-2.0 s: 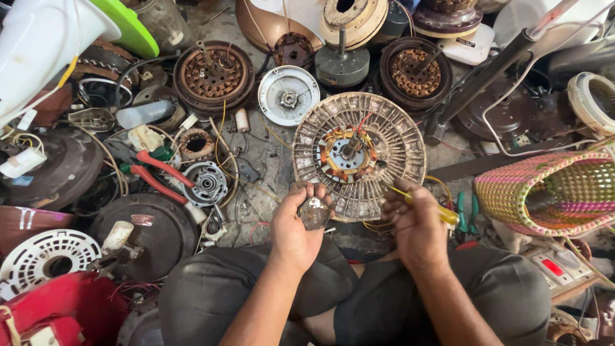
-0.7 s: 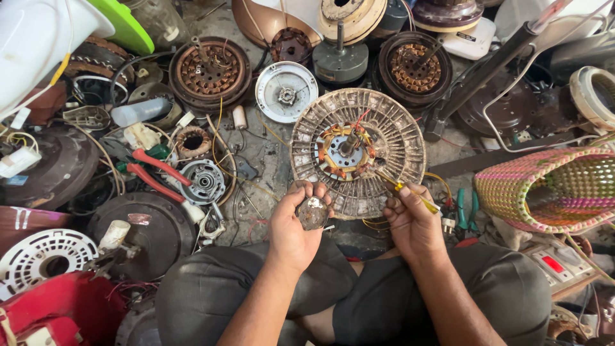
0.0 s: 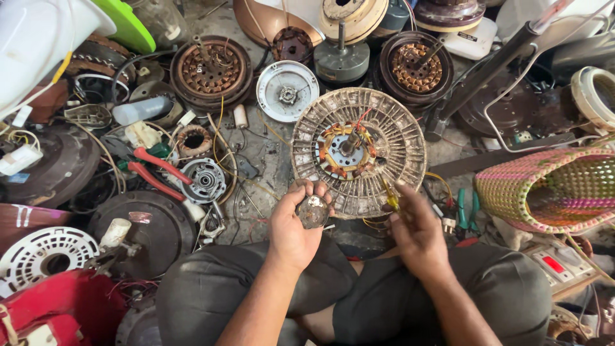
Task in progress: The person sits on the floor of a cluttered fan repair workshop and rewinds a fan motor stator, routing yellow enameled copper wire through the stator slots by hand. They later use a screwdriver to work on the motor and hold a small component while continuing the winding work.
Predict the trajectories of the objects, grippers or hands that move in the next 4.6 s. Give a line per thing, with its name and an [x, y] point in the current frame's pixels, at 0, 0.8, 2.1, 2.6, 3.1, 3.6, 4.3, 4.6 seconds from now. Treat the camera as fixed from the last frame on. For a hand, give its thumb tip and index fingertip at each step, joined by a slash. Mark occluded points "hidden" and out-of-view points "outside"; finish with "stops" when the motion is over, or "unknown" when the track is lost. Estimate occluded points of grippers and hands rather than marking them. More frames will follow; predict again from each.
yellow screwdriver: [392, 199] [389, 205] [384, 193] [349, 231] [347, 230] [374, 199] [394, 199] [391, 197]
right hand: [396, 215]/[398, 189] [386, 215]/[387, 187] [390, 201]/[385, 192] [348, 237]/[348, 215] [343, 236]/[340, 215] [383, 213]/[380, 200] [386, 201]/[391, 183] [381, 197]/[388, 182]

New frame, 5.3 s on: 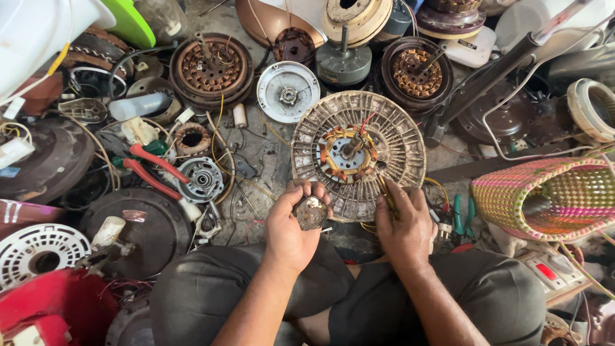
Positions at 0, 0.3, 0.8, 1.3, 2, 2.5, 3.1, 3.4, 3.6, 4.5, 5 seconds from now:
small round flux tin: [310, 212] [311, 213] [314, 212] [309, 191] [308, 187] hidden hidden hidden hidden hidden hidden
soldering iron with clear handle: [549, 27] [549, 27] [549, 27] [549, 27] [559, 10] [511, 101] [464, 191] [463, 188] [460, 189] stops
left hand: [298, 189]/[305, 194] [299, 190]/[305, 193] [300, 189]/[306, 190] [290, 181]/[292, 178] [293, 176]/[293, 175] [321, 185]/[321, 184] [351, 178]/[346, 175] [355, 183]/[350, 177] [352, 184]/[347, 178] stops
right hand: [381, 200]/[388, 179] [379, 207]/[380, 180] [397, 197]/[414, 173] [379, 239]/[386, 220] outside/[579, 2] outside [483, 188]/[472, 185] [477, 186]/[468, 183] [471, 187]/[464, 182] [466, 191]/[466, 182] [465, 191]/[465, 182]

